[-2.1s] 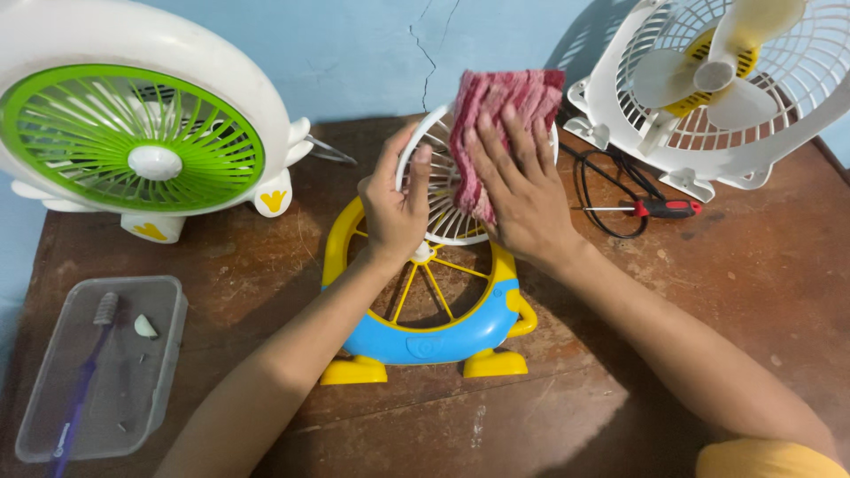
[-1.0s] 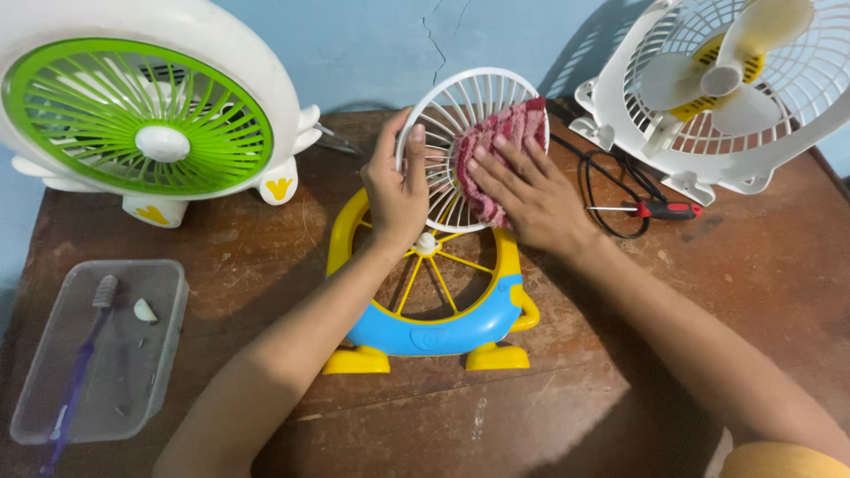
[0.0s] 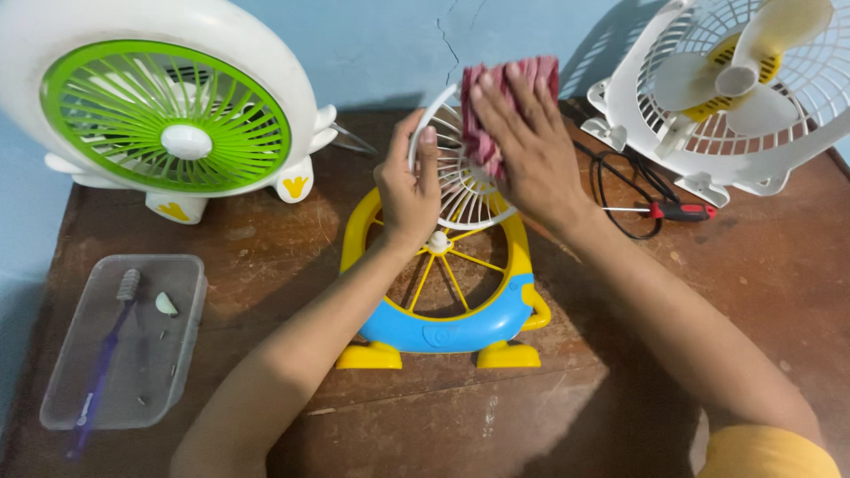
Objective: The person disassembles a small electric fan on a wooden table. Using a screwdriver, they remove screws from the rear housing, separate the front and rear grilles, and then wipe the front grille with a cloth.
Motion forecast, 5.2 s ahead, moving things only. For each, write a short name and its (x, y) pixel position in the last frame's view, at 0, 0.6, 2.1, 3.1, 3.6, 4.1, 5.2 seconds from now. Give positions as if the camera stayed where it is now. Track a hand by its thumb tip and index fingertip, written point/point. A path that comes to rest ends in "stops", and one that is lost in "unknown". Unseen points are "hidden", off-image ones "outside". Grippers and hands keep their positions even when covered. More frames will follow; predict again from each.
pink and red striped cloth: (506, 113) (501, 161) (515, 93) (519, 139) (519, 96) (491, 142) (519, 98)
left hand: (432, 135)/(430, 113) (419, 131)/(424, 111) (434, 136)/(432, 106) (424, 128)/(422, 104) (424, 127)/(424, 103) (421, 124)/(421, 105) (413, 127)/(421, 111)
right hand: (486, 155)/(477, 87) (493, 213)/(464, 162) (488, 136)/(497, 60) (494, 195)/(490, 136) (515, 133)/(520, 67) (488, 187)/(465, 140) (509, 135)/(528, 71)

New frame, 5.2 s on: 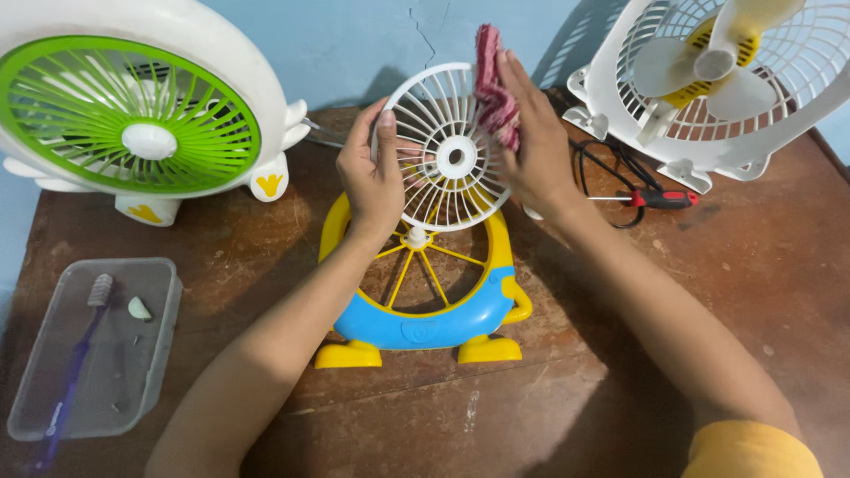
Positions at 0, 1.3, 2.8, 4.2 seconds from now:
pink and red striped cloth: (497, 89) (490, 120) (485, 123) (514, 111)
left hand: (389, 120)/(398, 104) (429, 133)/(408, 131) (417, 125)/(411, 122) (409, 125)/(408, 127)
right hand: (488, 127)/(505, 61) (466, 161)/(467, 92) (475, 178)/(458, 117) (519, 152)/(528, 82)

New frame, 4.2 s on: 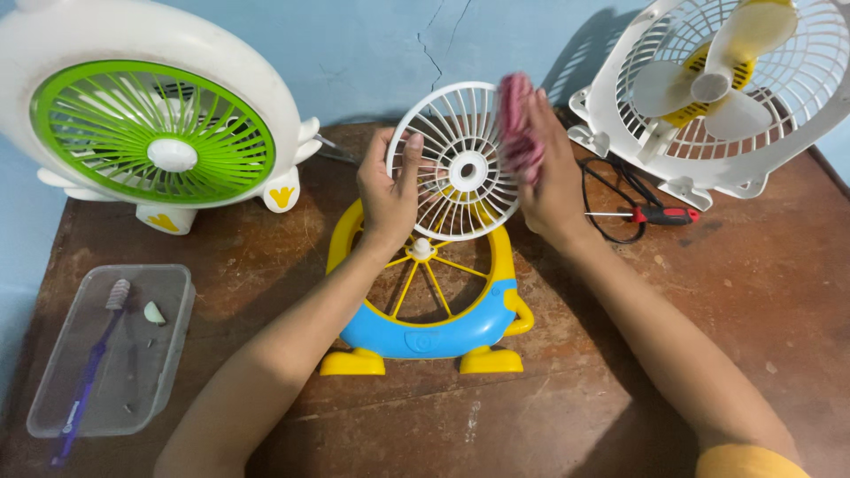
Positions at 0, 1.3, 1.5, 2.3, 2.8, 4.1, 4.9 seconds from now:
pink and red striped cloth: (519, 127) (519, 133) (512, 142) (517, 143) (534, 124) (515, 123) (525, 148)
left hand: (418, 141)/(418, 143) (425, 137)/(414, 141) (417, 136)/(408, 144) (407, 135)/(406, 140) (401, 137)/(404, 141) (434, 146)/(427, 152) (420, 137)/(422, 142)
right hand: (525, 166)/(533, 100) (525, 167)/(522, 105) (499, 182)/(498, 123) (516, 188)/(507, 125) (528, 157)/(538, 112) (510, 163)/(515, 96) (514, 180)/(528, 122)

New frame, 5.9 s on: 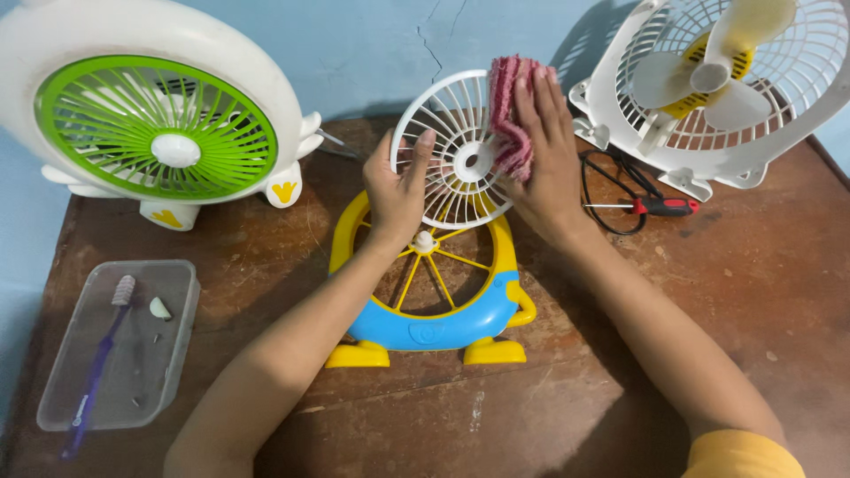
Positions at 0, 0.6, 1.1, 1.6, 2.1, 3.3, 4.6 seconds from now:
pink and red striped cloth: (515, 116) (495, 121) (497, 115) (519, 116) (509, 150) (490, 151) (564, 112)
right hand: (499, 158)/(521, 84) (481, 158)/(476, 93) (473, 161)/(484, 89) (520, 144)/(523, 79) (483, 185)/(500, 125) (483, 191)/(461, 144) (538, 133)/(540, 123)

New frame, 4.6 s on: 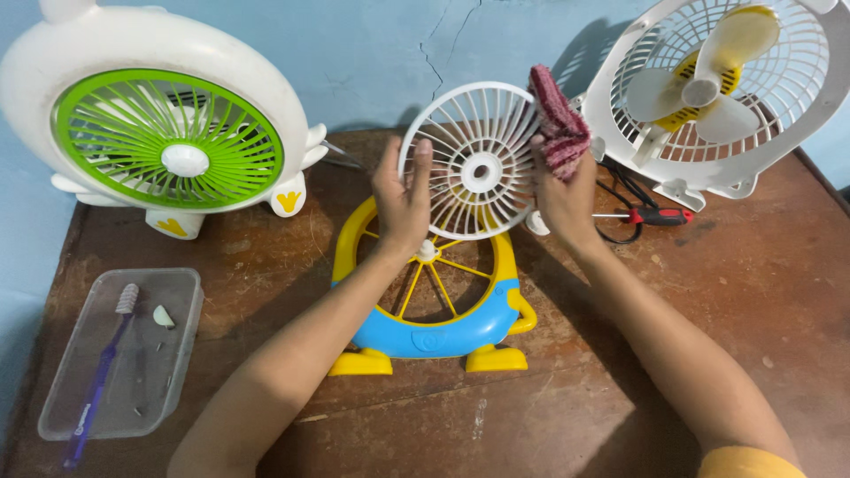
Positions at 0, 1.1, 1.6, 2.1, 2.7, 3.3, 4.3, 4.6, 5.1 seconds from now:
small round white fan grille: (475, 161) (524, 160) (522, 162) (524, 156) (520, 164) (520, 165) (519, 154) (517, 155) (523, 160)
pink and red striped cloth: (559, 123) (539, 172) (557, 138) (551, 147) (562, 141) (600, 134) (556, 164) (548, 174) (566, 186)
left hand: (429, 144)/(429, 157) (493, 127)/(476, 142) (486, 127)/(477, 145) (487, 130)/(480, 148) (480, 125)/(478, 145) (480, 129)/(479, 150) (464, 121)/(473, 138) (460, 122)/(467, 140) (468, 124)/(477, 144)
right hand: (535, 143)/(536, 133) (517, 214)/(525, 158) (521, 176)/(536, 123) (525, 174)/(543, 121) (528, 186)/(558, 119) (577, 168)/(607, 110) (531, 201)/(538, 150) (527, 218)/(533, 167) (530, 224)/(526, 172)

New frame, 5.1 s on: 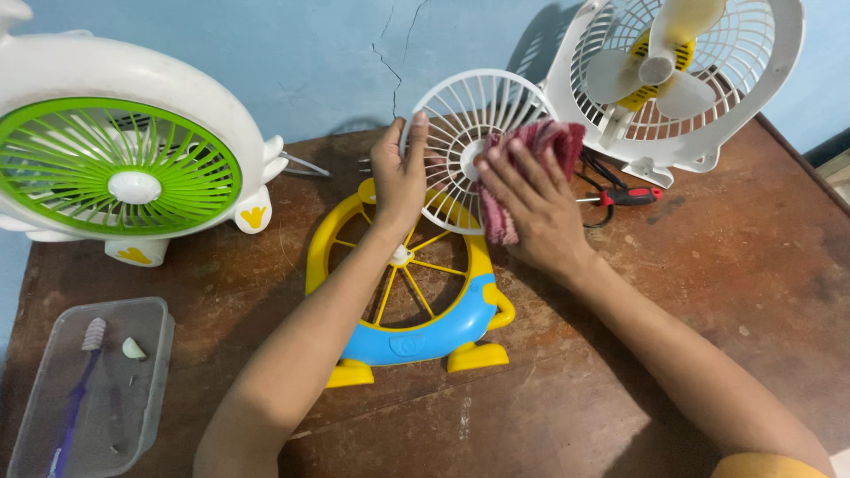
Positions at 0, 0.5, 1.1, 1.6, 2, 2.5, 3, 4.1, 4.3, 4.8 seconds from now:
small round white fan grille: (479, 151) (477, 148) (522, 148) (495, 170) (493, 162) (493, 154) (495, 160) (490, 166) stops
pink and red striped cloth: (525, 174) (539, 196) (595, 163) (591, 192) (554, 141) (535, 117) (529, 133) (508, 143) (509, 155) (508, 118)
left hand: (420, 120)/(432, 139) (411, 113)/(426, 131) (469, 195)/(432, 99) (473, 147)/(445, 150) (472, 136)/(448, 144) (440, 126)/(449, 136) (443, 125)/(454, 136) (442, 128)/(445, 144) stops
right hand: (494, 215)/(483, 163) (531, 230)/(495, 204) (569, 179)/(580, 136) (622, 136)/(570, 140) (534, 157)/(538, 96) (535, 163)/(516, 97) (537, 172)/(506, 113) (497, 197)/(470, 129) (501, 212)/(469, 149) (494, 182)/(473, 101)

